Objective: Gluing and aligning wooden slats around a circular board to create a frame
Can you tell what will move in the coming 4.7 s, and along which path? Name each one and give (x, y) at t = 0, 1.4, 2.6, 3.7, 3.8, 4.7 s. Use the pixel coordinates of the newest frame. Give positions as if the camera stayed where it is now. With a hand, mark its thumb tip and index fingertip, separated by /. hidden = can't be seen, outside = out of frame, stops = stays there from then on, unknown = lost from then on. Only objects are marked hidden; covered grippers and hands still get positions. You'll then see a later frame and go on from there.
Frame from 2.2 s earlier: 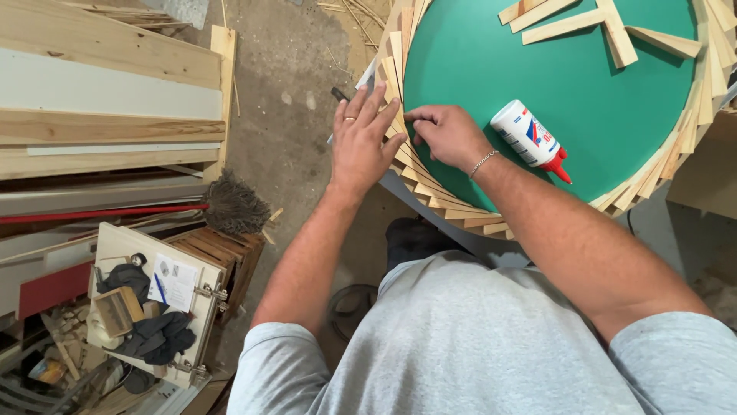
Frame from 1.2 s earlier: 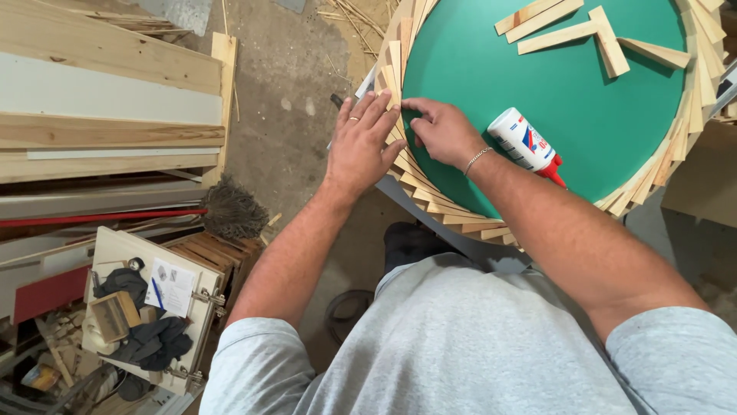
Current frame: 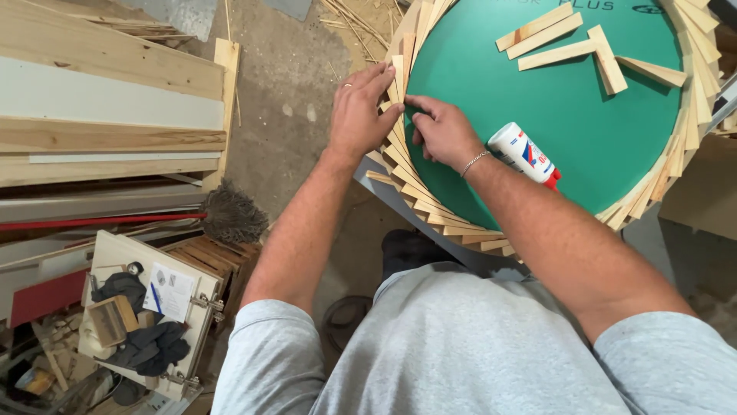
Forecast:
left hand: (400, 108)/(392, 69) (408, 86)/(381, 101) (417, 86)/(381, 70) (414, 88)/(388, 86) (414, 87)/(389, 83) (410, 89)/(382, 82)
right hand: (419, 117)/(403, 97) (418, 118)/(404, 96) outside/(734, 122) (692, 116)/(698, 107) (694, 113)/(701, 107) (696, 114)/(708, 106)

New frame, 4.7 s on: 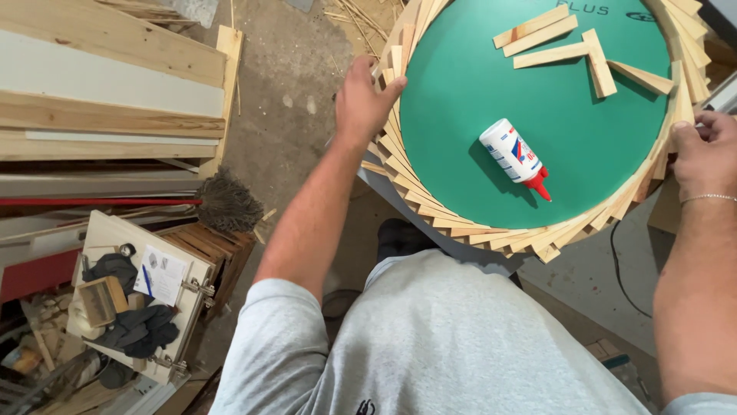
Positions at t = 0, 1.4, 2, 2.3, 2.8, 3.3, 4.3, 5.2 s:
left hand: (403, 79)/(377, 71) (382, 130)/(389, 123) (396, 136)/(385, 100) (396, 135)/(384, 104) (402, 130)/(386, 104) (398, 125)/(383, 116) (402, 119)/(386, 60) (411, 188)/(413, 178)

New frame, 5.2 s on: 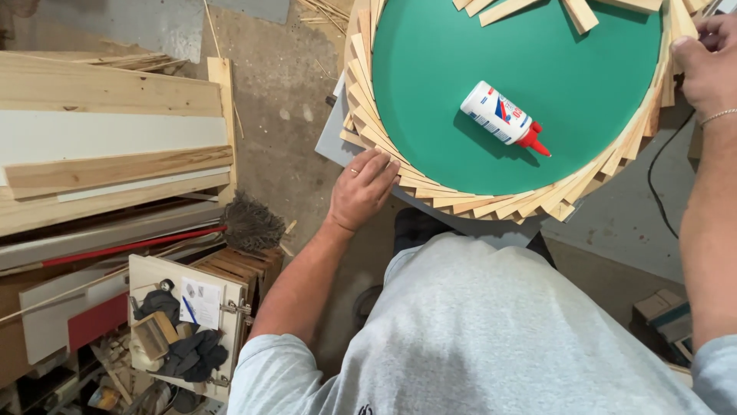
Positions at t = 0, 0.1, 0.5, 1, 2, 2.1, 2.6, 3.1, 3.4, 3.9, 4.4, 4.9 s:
left hand: (398, 175)/(398, 164) (392, 173)/(397, 164) (389, 166)/(403, 159) (390, 166)/(404, 159) (373, 154)/(362, 144) (378, 147)/(357, 131) (358, 141)/(360, 125) (377, 147)/(366, 128) (376, 144)/(365, 128) (378, 145)/(366, 129) (380, 145)/(367, 129) (394, 149)/(366, 128)
right hand: (679, 36)/(690, 27) (680, 35)/(695, 27) (683, 35)/(692, 32) (682, 36)/(690, 33) (405, 143)/(401, 139) (404, 145)/(404, 141) (407, 163)/(411, 157) (411, 165)/(413, 158) (411, 165)/(415, 158) (411, 159)/(406, 149) (415, 165)/(415, 158) (414, 164)/(405, 151)

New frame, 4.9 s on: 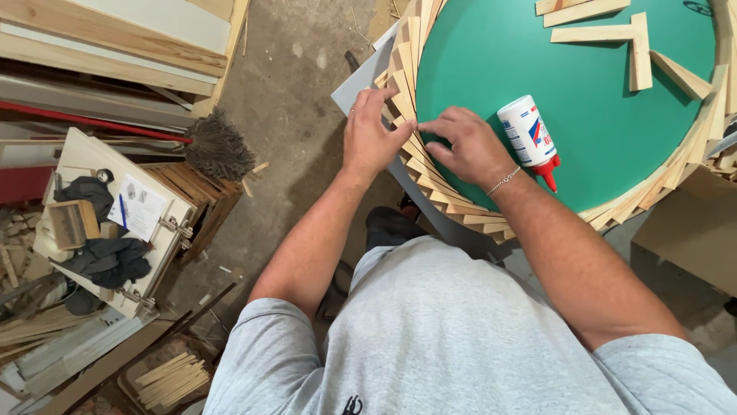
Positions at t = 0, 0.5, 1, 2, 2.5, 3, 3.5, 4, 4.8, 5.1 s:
left hand: (413, 124)/(394, 92) (411, 120)/(390, 72) (412, 123)/(393, 73) (414, 126)/(417, 82) (413, 126)/(417, 85) (404, 96)/(403, 62) (399, 56)/(391, 24) (406, 117)/(393, 97) (414, 123)/(394, 96) (412, 123)/(394, 96)
right hand: (426, 147)/(423, 131) (434, 134)/(422, 110) (436, 127)/(419, 108) (436, 121)/(420, 92) (438, 100)/(423, 69) (437, 102)/(429, 71) (436, 110)/(426, 97) (431, 123)/(422, 111) (426, 131)/(420, 114) (421, 134)/(419, 114)

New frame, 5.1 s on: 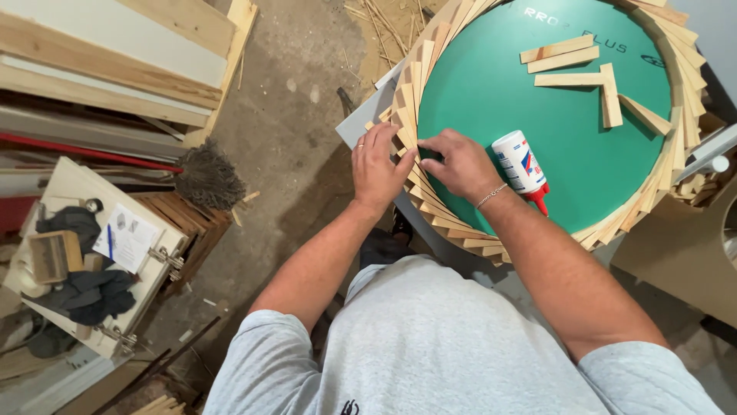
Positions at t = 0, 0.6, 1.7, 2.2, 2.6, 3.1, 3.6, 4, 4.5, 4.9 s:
left hand: (414, 153)/(398, 129) (410, 152)/(397, 132) (430, 216)/(431, 187) (442, 219)/(434, 187) (493, 263)/(488, 234) (554, 273)/(560, 246) (560, 268)/(560, 250) (534, 275)/(539, 253) stops
right hand: (422, 163)/(419, 144) (420, 164)/(420, 147) (463, 241)/(468, 239) (574, 279)/(574, 275) (629, 262)/(624, 269) (597, 259)/(625, 250) (580, 264)/(599, 248) (569, 256)/(577, 241) (568, 247)/(579, 242) (570, 246)/(577, 237)

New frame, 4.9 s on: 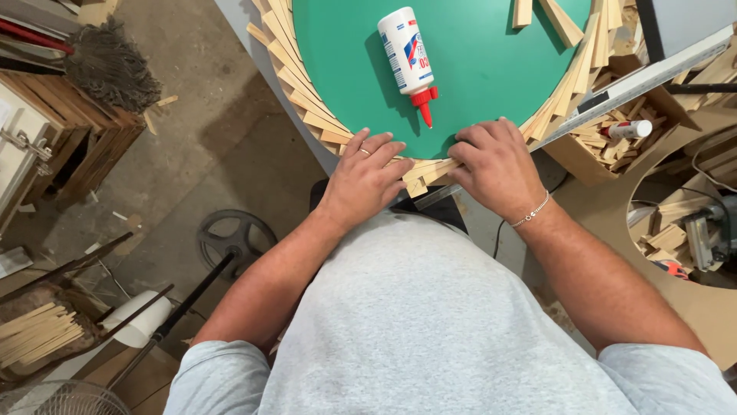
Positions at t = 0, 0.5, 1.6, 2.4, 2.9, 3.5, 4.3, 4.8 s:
left hand: (404, 187)/(409, 165) (400, 191)/(409, 162) (395, 188)/(397, 159) (384, 188)/(394, 155) (380, 185)/(392, 156) (373, 184)/(381, 147) (361, 175)/(348, 157) (362, 181)/(355, 170)
right hand: (449, 166)/(457, 155) (439, 178)/(446, 159) (439, 175)/(455, 162) (440, 178)/(454, 162) (438, 181)/(446, 163) (433, 187)/(435, 159) (409, 179)/(403, 168) (442, 204)/(443, 197)

